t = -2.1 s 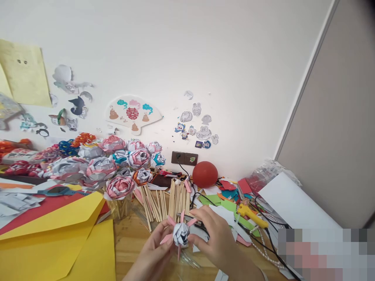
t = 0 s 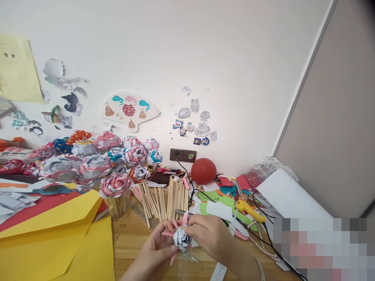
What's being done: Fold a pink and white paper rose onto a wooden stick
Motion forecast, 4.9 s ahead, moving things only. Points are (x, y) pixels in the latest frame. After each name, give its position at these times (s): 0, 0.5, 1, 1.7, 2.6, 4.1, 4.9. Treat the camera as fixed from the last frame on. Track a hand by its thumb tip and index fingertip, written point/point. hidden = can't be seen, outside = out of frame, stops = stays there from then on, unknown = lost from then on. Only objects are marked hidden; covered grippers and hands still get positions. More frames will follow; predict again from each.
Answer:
pink and white paper rose: (182, 238) (181, 236) (180, 235) (180, 235) (181, 242) (181, 240) (178, 230)
short wooden stick: hidden hidden (194, 246) (191, 247) (192, 247) (194, 232) (201, 231)
left hand: (179, 247)/(173, 234) (178, 234)/(175, 228) (177, 234)/(173, 230) (178, 236)/(172, 230) (180, 243)/(175, 235) (180, 237)/(182, 230) (172, 229)/(170, 227)
right hand: (190, 233)/(184, 235) (189, 229)/(183, 227) (187, 229)/(186, 233) (188, 228)/(186, 233) (186, 241)/(182, 236) (186, 237)/(187, 237) (188, 232)/(188, 229)

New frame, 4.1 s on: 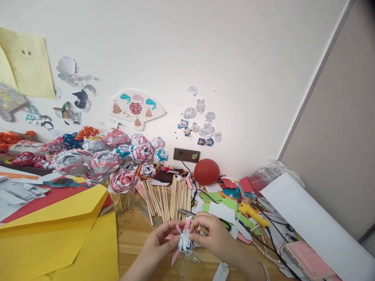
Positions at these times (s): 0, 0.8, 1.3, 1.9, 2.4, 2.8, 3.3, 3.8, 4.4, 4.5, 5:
pink and white paper rose: (185, 239) (182, 229) (183, 234) (182, 233) (184, 233) (184, 232) (186, 234) (186, 235) (184, 231) (185, 231) (188, 237)
short wooden stick: (198, 232) (205, 231) (203, 229) (206, 225) (202, 229) (199, 233) (204, 225) (204, 229) (203, 231) stops
left hand: (185, 236)/(186, 229) (177, 228)/(174, 226) (177, 235)/(171, 235) (175, 234)/(177, 223) (181, 236)/(176, 219) (180, 235)/(180, 214) (183, 235)/(185, 215) (183, 236)/(184, 215) (176, 233)/(177, 214) (178, 232)/(179, 215) (184, 241)/(185, 223)
right hand: (190, 236)/(191, 237) (192, 232)/(192, 228) (189, 233)/(189, 228) (190, 231)/(191, 228) (192, 224)/(189, 226) (197, 228)/(190, 231) (194, 226)/(195, 233) (195, 228)/(193, 232) (195, 235)/(193, 233) (198, 234)/(192, 230) (193, 232)/(193, 236)

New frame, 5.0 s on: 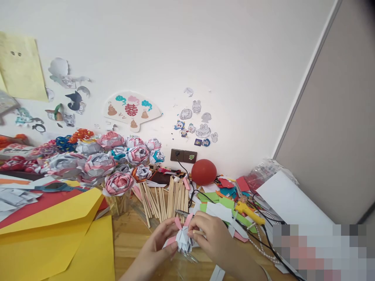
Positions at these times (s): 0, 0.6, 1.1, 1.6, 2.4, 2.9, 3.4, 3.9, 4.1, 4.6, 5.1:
short wooden stick: (198, 233) (198, 236) (197, 238) (198, 233) (188, 241) (190, 239) (193, 234) (192, 235) (192, 233) (193, 228) (198, 224)
right hand: (190, 232)/(190, 236) (194, 226)/(194, 235) (192, 240)/(189, 242) (191, 237)/(189, 236) (195, 234)/(192, 236) (194, 238)/(191, 237) (193, 231)/(192, 237) (190, 235)/(185, 236) (189, 235)/(184, 235) (188, 230)/(187, 232) (189, 230)/(187, 230)

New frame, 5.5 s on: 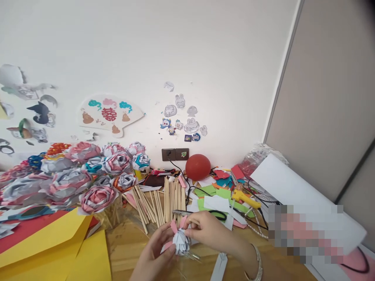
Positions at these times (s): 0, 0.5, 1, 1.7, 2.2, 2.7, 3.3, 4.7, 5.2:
pink and white paper rose: (180, 240) (181, 240) (180, 248) (179, 242) (178, 243) stops
short wooden stick: (193, 225) (195, 224) (194, 233) (188, 251) hidden hidden hidden (193, 238) (192, 238)
left hand: (175, 241)/(174, 224) (178, 241)/(175, 224) (177, 240)/(177, 225) (176, 237)/(174, 225) (177, 236)/(176, 224) (177, 241)/(180, 241) (178, 243)/(181, 243) (177, 240)/(181, 238) (176, 243)/(180, 240)
right hand: (187, 235)/(185, 235) (189, 233)/(186, 233) (182, 247)/(182, 243) (186, 232)/(188, 238) (183, 233)/(187, 240) (184, 235)/(186, 239) (184, 237)/(185, 241) (185, 235)/(184, 234) (182, 236)/(184, 234)

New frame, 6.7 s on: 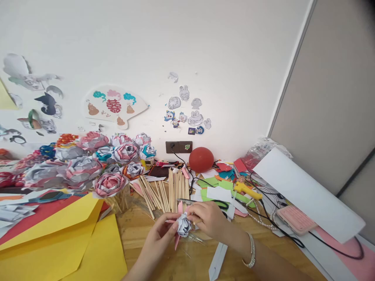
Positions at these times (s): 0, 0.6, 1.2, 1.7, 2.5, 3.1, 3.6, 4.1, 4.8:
pink and white paper rose: (183, 225) (184, 226) (185, 227) (185, 228) (181, 219) (180, 217) (181, 222) (178, 228) (179, 232)
short wooden stick: (196, 219) (195, 231) (193, 238) (194, 234) (201, 219) (195, 236) (195, 239) (195, 232) (193, 230)
left hand: (181, 223)/(183, 219) (183, 223)/(184, 221) (182, 223)/(184, 223) (182, 226)/(185, 223) (176, 219)/(178, 210) (175, 216)/(174, 207) (177, 217)/(177, 208) (176, 217)/(178, 211) (179, 216)/(183, 224)
right hand: (188, 217)/(187, 218) (188, 218)/(191, 222) (190, 219)/(190, 222) (190, 219)/(191, 225) (187, 217)/(189, 219) (188, 219)/(189, 223) (186, 226)/(190, 226) (185, 226)/(189, 230) (185, 226)/(184, 229)

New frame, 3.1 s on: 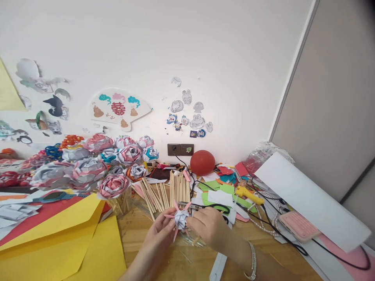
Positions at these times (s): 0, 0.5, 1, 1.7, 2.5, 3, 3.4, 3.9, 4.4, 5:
pink and white paper rose: (181, 220) (182, 225) (180, 231) (180, 235) (181, 239) (180, 236) (185, 220) (182, 227) (180, 231) (178, 231)
short wooden stick: (196, 240) (196, 243) (197, 236) (195, 234) (193, 231) (194, 228) (196, 224) (199, 220) (196, 226) (190, 249)
left hand: (177, 219)/(175, 210) (178, 220)/(178, 211) (177, 220)/(179, 214) (181, 220)/(185, 227) (182, 221)/(185, 233) (182, 221)/(185, 228) (173, 214)/(182, 219) (179, 220)/(182, 219) (176, 218)/(181, 223) (176, 218)/(178, 226)
right hand: (189, 222)/(190, 227) (187, 229)/(191, 230) (187, 230)/(190, 233) (186, 230)/(185, 233) (186, 231)/(187, 232) (188, 231)/(187, 234) (189, 214)/(192, 215) (191, 223)/(189, 227) (189, 228)/(186, 232) (188, 229)/(187, 233)

